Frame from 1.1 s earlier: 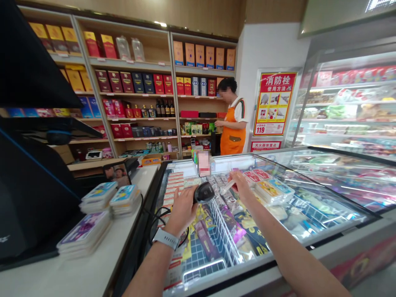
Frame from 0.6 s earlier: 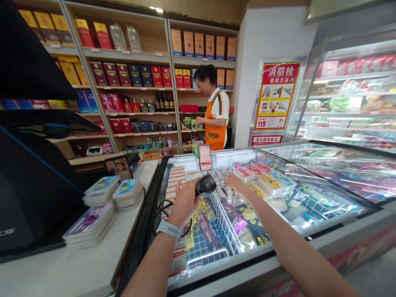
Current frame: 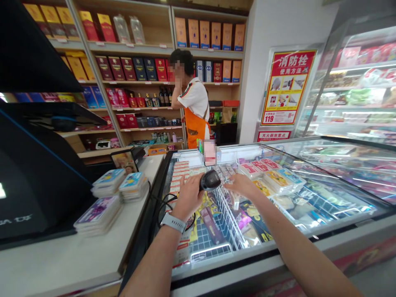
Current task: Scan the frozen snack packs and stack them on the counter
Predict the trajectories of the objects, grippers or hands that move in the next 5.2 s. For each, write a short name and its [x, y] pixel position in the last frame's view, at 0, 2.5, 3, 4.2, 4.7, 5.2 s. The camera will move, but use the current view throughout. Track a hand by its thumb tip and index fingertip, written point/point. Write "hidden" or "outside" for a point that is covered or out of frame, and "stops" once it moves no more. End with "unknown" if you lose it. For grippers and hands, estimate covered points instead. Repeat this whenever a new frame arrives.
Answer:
red-label clear snack pack: [233, 193] [230, 163] [229, 163] [228, 164] [227, 164] [236, 169]
right hand: [225, 184]/[230, 185] [235, 166]/[235, 168] stops

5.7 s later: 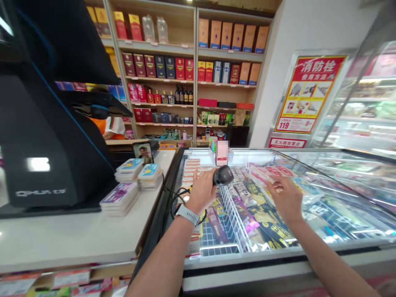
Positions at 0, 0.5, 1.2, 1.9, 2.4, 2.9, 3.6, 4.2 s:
red-label clear snack pack: [263, 177] [277, 193] stops
left hand: [214, 184]/[218, 170] [213, 184]/[218, 170] [214, 184]/[217, 170] [216, 186]/[218, 171] [218, 187]/[219, 173] [219, 187]/[224, 176] [218, 187]/[220, 173] [217, 188]/[219, 173]
right hand: [268, 180]/[269, 177] [289, 200]/[286, 197] [279, 200]/[279, 201] unknown

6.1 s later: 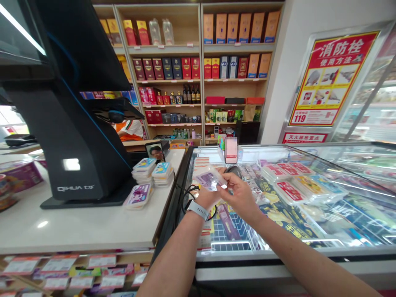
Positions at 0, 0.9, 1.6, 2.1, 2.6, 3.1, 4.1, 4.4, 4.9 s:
purple-label clear snack pack: [210, 179] [265, 172] [259, 177] [261, 178] [258, 178] [259, 178] [256, 164] stops
left hand: [228, 182]/[229, 173] [222, 183]/[228, 169] [222, 184]/[228, 169] [222, 184]/[227, 170] [223, 185]/[227, 170] [223, 185]/[228, 170] [220, 182]/[226, 166] stops
right hand: [218, 187]/[217, 181] [269, 168]/[268, 165] [261, 180]/[260, 169] [270, 181]/[268, 179] [266, 179]/[267, 178] [266, 179]/[266, 179] [264, 170]/[264, 171] [265, 169]/[265, 169] [265, 170]/[264, 168]

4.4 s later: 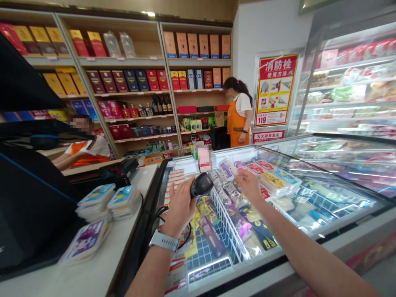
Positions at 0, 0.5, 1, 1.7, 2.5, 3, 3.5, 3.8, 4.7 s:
purple-label clear snack pack: [227, 169] [226, 169] [226, 169] [224, 170] [224, 171] [226, 172] [229, 171] [242, 170] [261, 187]
right hand: [234, 174]/[235, 173] [235, 174]/[235, 173] [234, 174]/[234, 173] [233, 174]/[233, 173] [232, 175]/[233, 174] [233, 177]/[234, 176] [237, 175]/[237, 174] [251, 175]/[252, 173] [265, 198]/[262, 196]

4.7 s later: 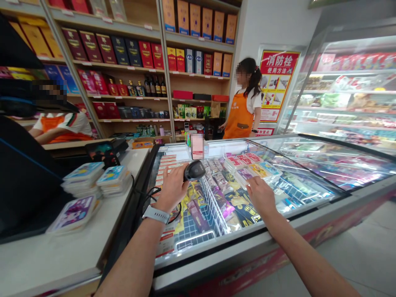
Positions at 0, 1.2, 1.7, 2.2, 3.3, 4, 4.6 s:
purple-label clear snack pack: [74, 213] [74, 213] [74, 213] [64, 220] [172, 174] [219, 159] [224, 155]
right hand: [249, 185]/[247, 183] [197, 177]/[196, 169] [67, 234]/[65, 215] [68, 232]/[68, 218] [168, 181]/[172, 171] [223, 160]/[222, 158] [223, 163]/[225, 161]

